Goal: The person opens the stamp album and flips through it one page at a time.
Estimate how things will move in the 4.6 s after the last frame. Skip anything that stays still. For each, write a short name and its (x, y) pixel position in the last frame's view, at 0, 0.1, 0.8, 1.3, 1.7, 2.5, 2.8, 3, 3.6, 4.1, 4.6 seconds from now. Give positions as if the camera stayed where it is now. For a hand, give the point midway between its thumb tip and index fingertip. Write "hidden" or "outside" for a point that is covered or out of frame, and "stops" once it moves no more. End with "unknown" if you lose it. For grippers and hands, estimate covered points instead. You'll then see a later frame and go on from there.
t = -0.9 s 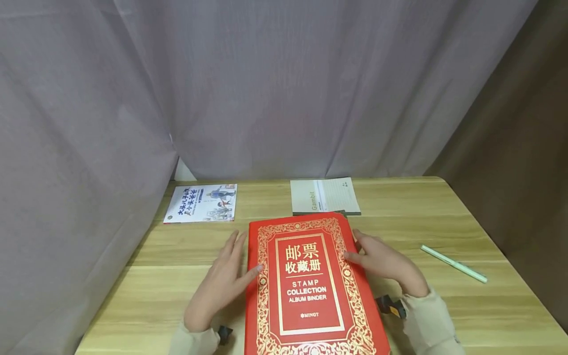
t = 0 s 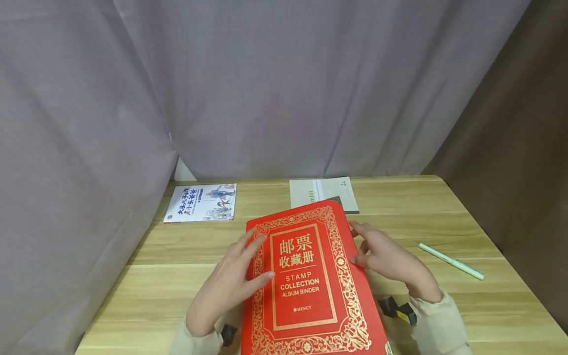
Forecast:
red stamp album: (304, 281) (304, 280) (292, 268) (283, 264) (275, 261) (274, 259) (273, 258) (270, 257) (261, 260) (249, 264) (234, 277)
left hand: (281, 254) (285, 257) (319, 292) (336, 325) (339, 337) (340, 340) (336, 341) (330, 341) (310, 340) (281, 338) (247, 332)
right hand: (357, 238) (356, 238) (343, 233) (330, 234) (321, 233) (327, 227) (330, 222) (330, 222) (327, 232) (333, 239) (334, 243)

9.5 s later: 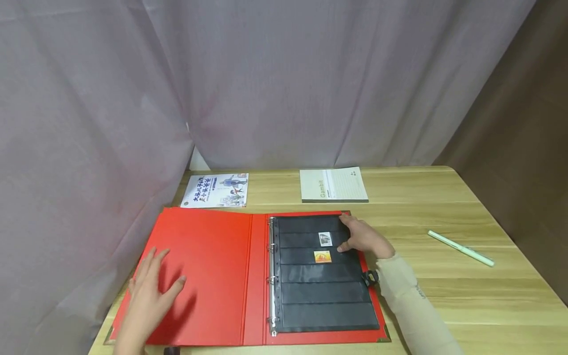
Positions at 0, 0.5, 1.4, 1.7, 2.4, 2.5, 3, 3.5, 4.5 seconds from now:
left hand: (190, 263) (232, 252) unknown
right hand: (348, 232) (347, 233) (345, 233) (344, 233) (350, 225) (351, 225) (354, 227) (358, 228) (360, 233)

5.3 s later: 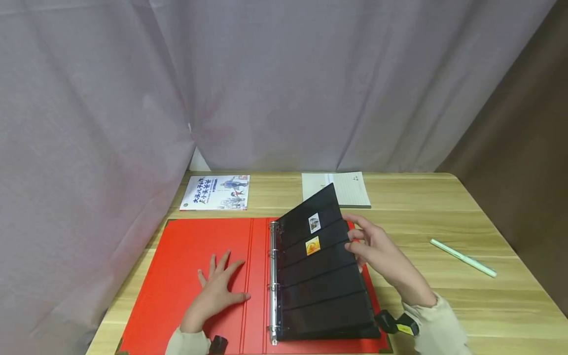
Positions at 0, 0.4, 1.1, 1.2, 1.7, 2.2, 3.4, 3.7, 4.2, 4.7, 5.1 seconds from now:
black album page with stamps: (318, 269) (313, 267) (303, 264) (301, 264) (292, 262) (286, 260) (267, 269) (259, 267) (251, 265) (242, 266) (234, 268)
left hand: (257, 277) (257, 276) (257, 254) (260, 250) (296, 247) (305, 241) (275, 252) (261, 250) (239, 255) (218, 255) (205, 263)
right hand: (351, 229) (342, 226) (327, 220) (325, 219) (312, 217) (295, 216) (319, 227) (332, 221) (344, 214) (348, 213) (346, 218)

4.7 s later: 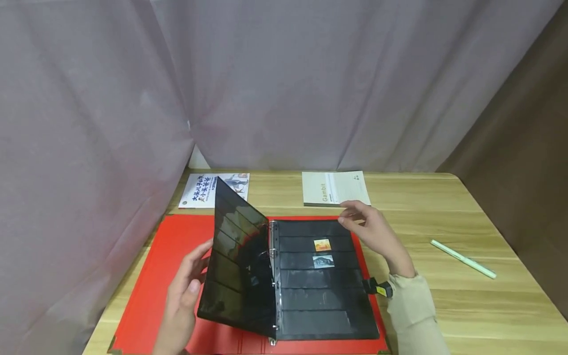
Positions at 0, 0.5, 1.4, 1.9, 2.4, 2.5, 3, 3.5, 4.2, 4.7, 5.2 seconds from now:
black album page with stamps: (240, 266) (232, 268) (224, 275) (226, 277) stops
left hand: (217, 255) (203, 262) (195, 273) (197, 279) (201, 282) (202, 282) (218, 271) (241, 268) (249, 278) (249, 280) unknown
right hand: (349, 213) (347, 217) (346, 225) (348, 231) (349, 234) (349, 235) (348, 237) (347, 237) (346, 238) (349, 234) (350, 233)

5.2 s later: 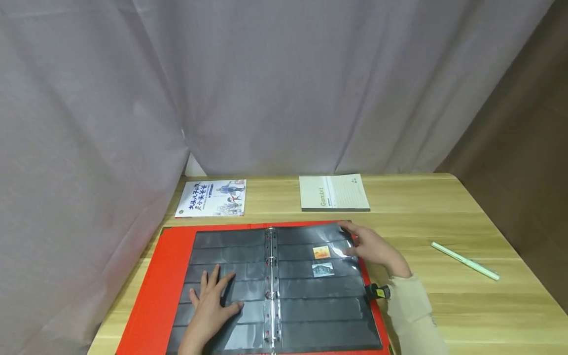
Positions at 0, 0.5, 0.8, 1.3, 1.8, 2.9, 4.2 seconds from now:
black album page with stamps: (322, 286) (322, 286) (322, 286) (323, 285) (324, 283) (322, 278) (307, 269)
right hand: (349, 237) (357, 238) (361, 244) (364, 248) (367, 247) (359, 233) (330, 218)

